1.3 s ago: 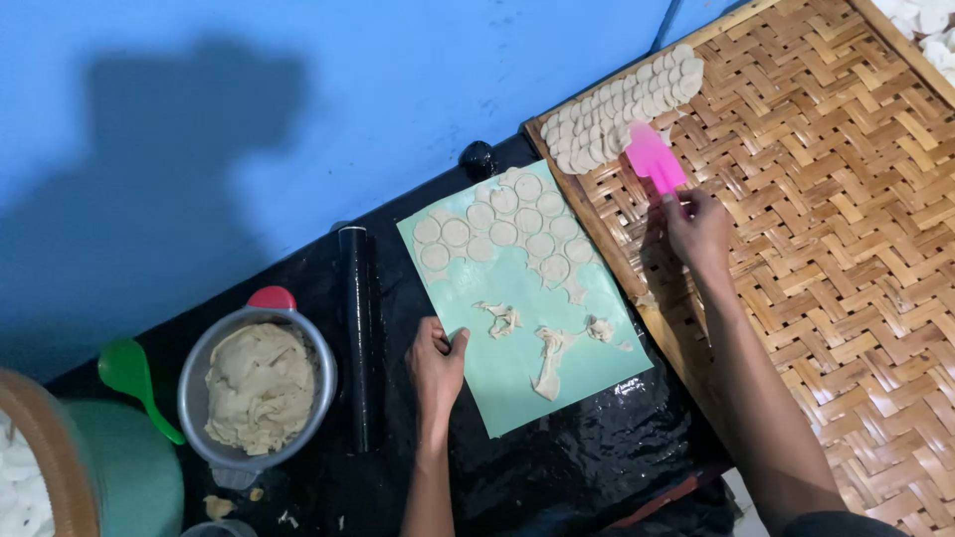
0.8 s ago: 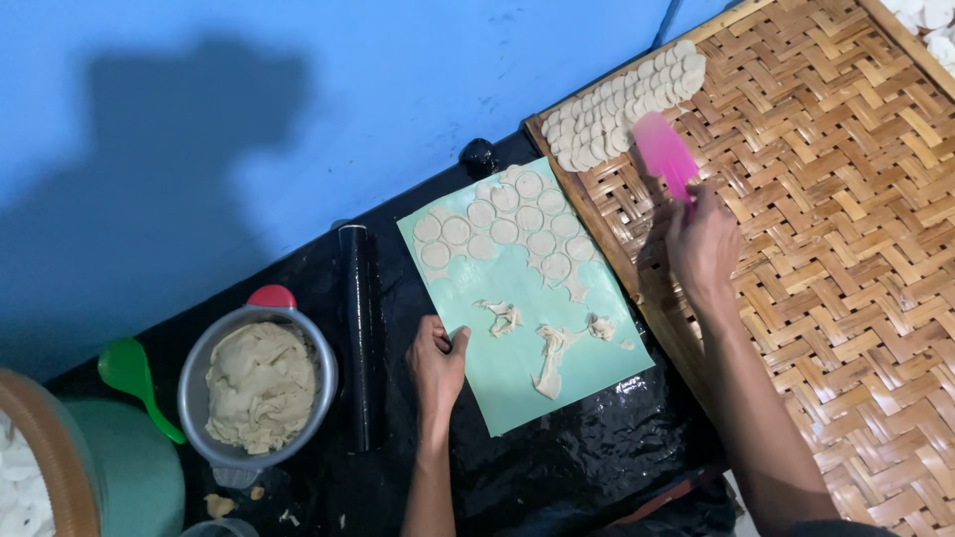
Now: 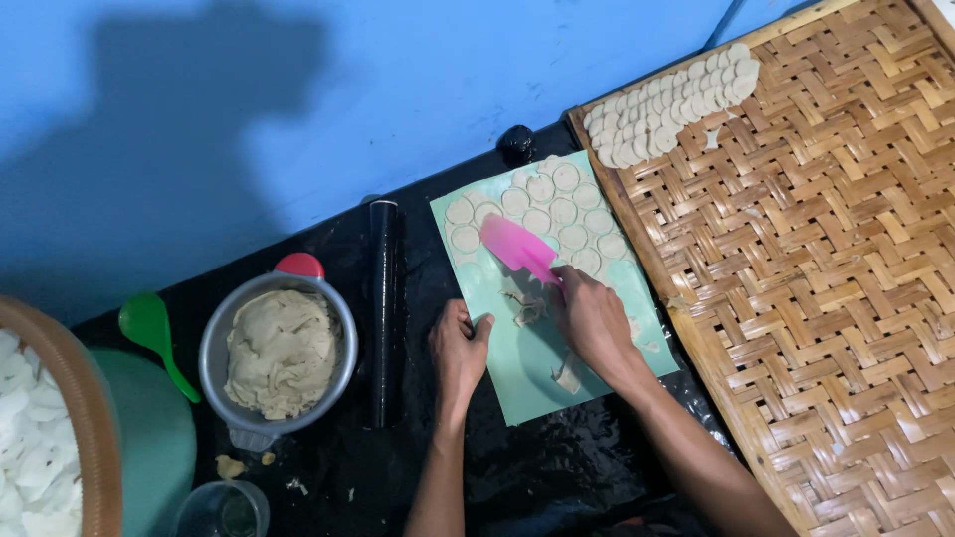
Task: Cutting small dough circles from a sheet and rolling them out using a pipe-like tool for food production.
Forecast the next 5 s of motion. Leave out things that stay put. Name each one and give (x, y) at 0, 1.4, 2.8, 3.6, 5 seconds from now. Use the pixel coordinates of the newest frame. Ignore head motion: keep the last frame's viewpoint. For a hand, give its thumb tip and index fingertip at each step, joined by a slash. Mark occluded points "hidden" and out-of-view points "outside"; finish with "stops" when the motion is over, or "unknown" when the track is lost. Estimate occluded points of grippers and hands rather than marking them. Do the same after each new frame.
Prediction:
pink plastic spatula: (519, 248) (550, 246) (731, 148) (567, 247) (692, 196)
small dough circle: (466, 239) (508, 228) (683, 133) stops
small dough circle: (516, 236) (516, 236) (516, 236) (516, 236) (668, 165)
right hand: (551, 286)/(554, 273) (586, 290)/(581, 285) (732, 198)/(749, 192) (599, 295)/(604, 277) (707, 245)/(706, 244)

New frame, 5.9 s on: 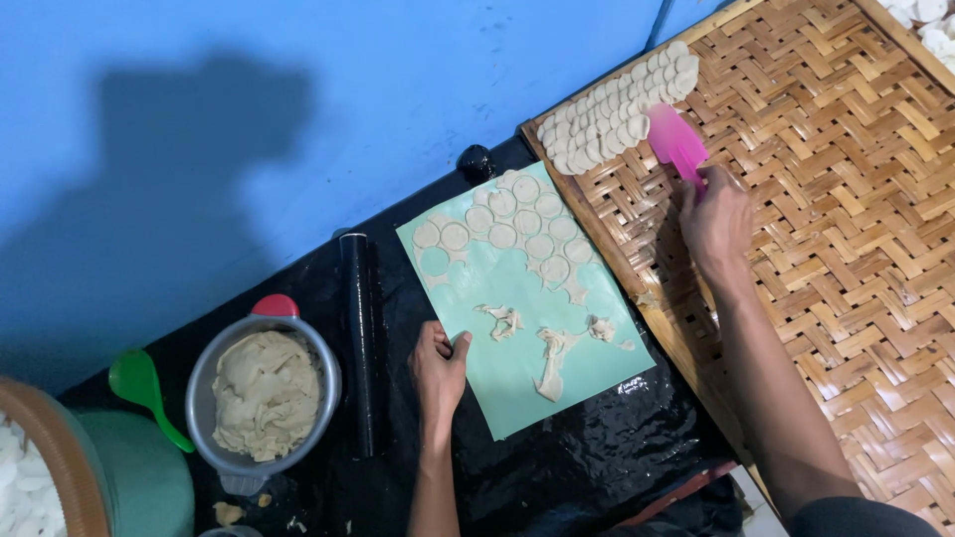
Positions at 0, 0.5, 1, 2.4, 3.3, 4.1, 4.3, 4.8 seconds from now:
pink plastic spatula: (677, 142) (621, 216) (595, 283) (576, 279) (680, 137) (711, 123) (661, 163) (617, 266)
small dough circle: (555, 270) (555, 270) (555, 270) (536, 266) (644, 113) stops
right hand: (692, 183)/(700, 178) (650, 263)/(657, 252) (627, 328)/(635, 307) (620, 320)/(613, 327) (693, 178)/(701, 175) (724, 173)/(735, 164) (689, 212)/(692, 202) (642, 305)/(655, 292)

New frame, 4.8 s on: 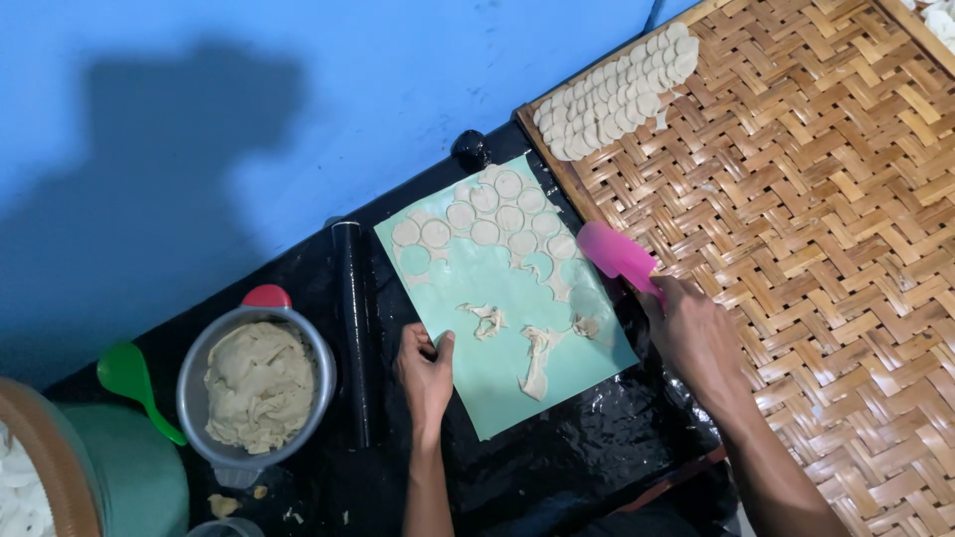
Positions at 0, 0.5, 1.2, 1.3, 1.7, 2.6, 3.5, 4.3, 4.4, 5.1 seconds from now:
pink plastic spatula: (618, 255) (612, 255) (615, 244) (636, 224) (708, 117) (704, 109) (580, 242) (571, 243) stops
small dough circle: (561, 246) (561, 246) (572, 228) (592, 203) (671, 90) (660, 95) stops
right hand: (643, 295)/(656, 282) (639, 293)/(648, 283) (655, 294)/(649, 288) (667, 275)/(660, 276) (720, 165)/(732, 160) (719, 154)/(730, 143) (615, 278)/(619, 266) (605, 271)/(608, 256) (604, 275)/(609, 263) (615, 285)/(607, 285)

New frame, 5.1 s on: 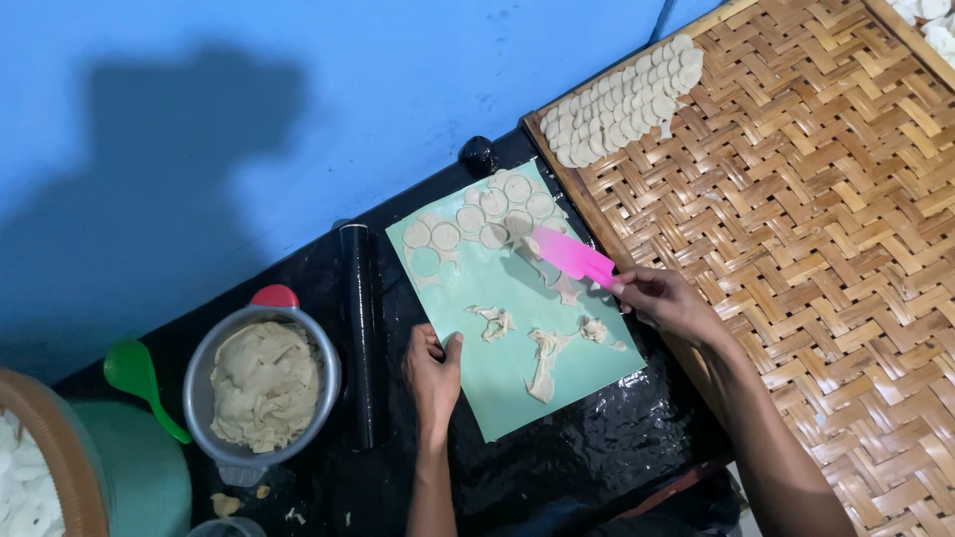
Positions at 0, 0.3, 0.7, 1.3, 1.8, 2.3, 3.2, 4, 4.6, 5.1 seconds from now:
pink plastic spatula: (571, 257) (583, 258) (682, 156) (704, 116) (721, 117) (659, 185) (614, 256) (598, 238) (598, 239) (719, 131)
small dough circle: (531, 246) (539, 246) (652, 128) (672, 92) (679, 93) (679, 93) (679, 93) (679, 93) (679, 93) hidden
small dough circle: (553, 228) (553, 228) (553, 228) (553, 228) (553, 228) (553, 228) (553, 228) (553, 228) (556, 219) (683, 102)
right hand: (618, 291)/(611, 292) (630, 294)/(618, 293) (699, 207)/(700, 203) (719, 156)/(728, 154) (734, 155)/(745, 148) (689, 234)/(691, 222) (646, 293)/(653, 274) (623, 273)/(632, 267) (629, 280)/(624, 285) (727, 181)/(742, 178)

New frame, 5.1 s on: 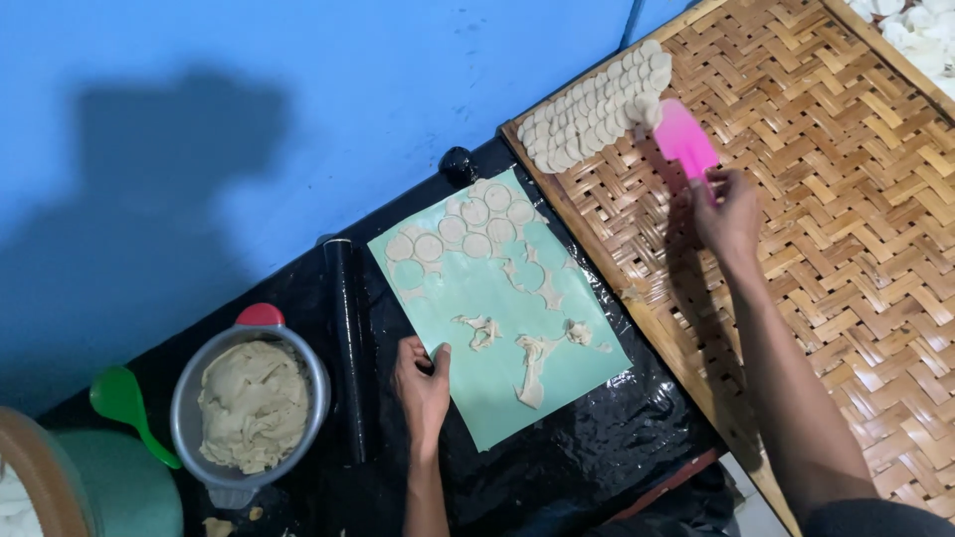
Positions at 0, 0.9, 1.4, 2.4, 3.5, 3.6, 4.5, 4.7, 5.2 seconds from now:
pink plastic spatula: (685, 140) (701, 112) (602, 250) (556, 265) (542, 257) (543, 255) (558, 278) (567, 268) (596, 231)
small dough circle: (521, 213) (521, 213) (521, 213) (521, 213) (507, 237) (507, 235) (519, 266) (529, 251) (556, 208)
left hand: (447, 347)/(431, 346) (444, 347)/(428, 343) (441, 370)/(419, 330) (410, 356)/(387, 346) (411, 355)/(392, 345) stops
right hand: (695, 187)/(709, 184) (712, 156)/(731, 153) (632, 297)/(641, 288) (588, 301)/(601, 290) (581, 294)/(582, 293) (580, 292)/(581, 292) (596, 315)/(600, 308) (599, 306)/(607, 302) (625, 275)/(631, 268)

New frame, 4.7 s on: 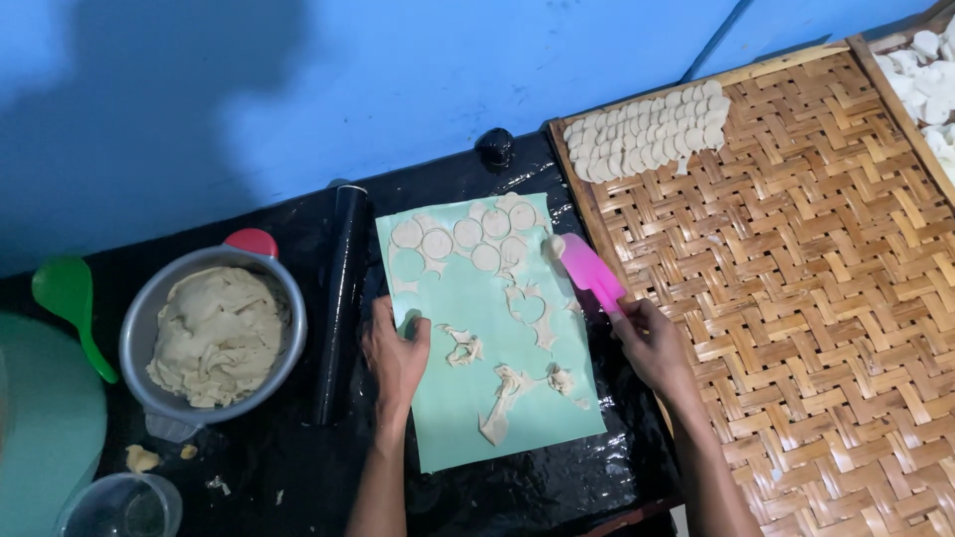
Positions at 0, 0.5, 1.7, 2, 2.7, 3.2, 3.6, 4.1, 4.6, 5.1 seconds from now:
pink plastic spatula: (591, 272) (629, 243) (768, 150) (727, 171) (621, 211) (582, 248) (579, 245) (567, 243) (560, 240) (628, 223)
small dough circle: (557, 246) (597, 211) (724, 126) stops
small dough circle: (522, 216) (522, 216) (522, 216) (522, 216) (522, 216) (522, 216) (522, 216) (522, 216) (525, 213) (599, 183)
left hand: (420, 320)/(402, 305) (421, 322)/(404, 306) (429, 316)/(411, 301) (431, 312)/(406, 292) (836, 335)/(737, 284) (522, 292)/(489, 272) (440, 339)/(385, 319) (437, 340)/(397, 321) (419, 325)/(398, 302) (415, 328)/(400, 309)
right hand: (615, 316)/(621, 314) (647, 292)/(652, 288) (770, 200)/(784, 190) (739, 223)/(754, 213) (644, 261)/(656, 249) (614, 310)/(617, 278) (602, 289)/(609, 277) (592, 286)/(599, 273) (585, 288)/(585, 286) (646, 272)/(648, 265)

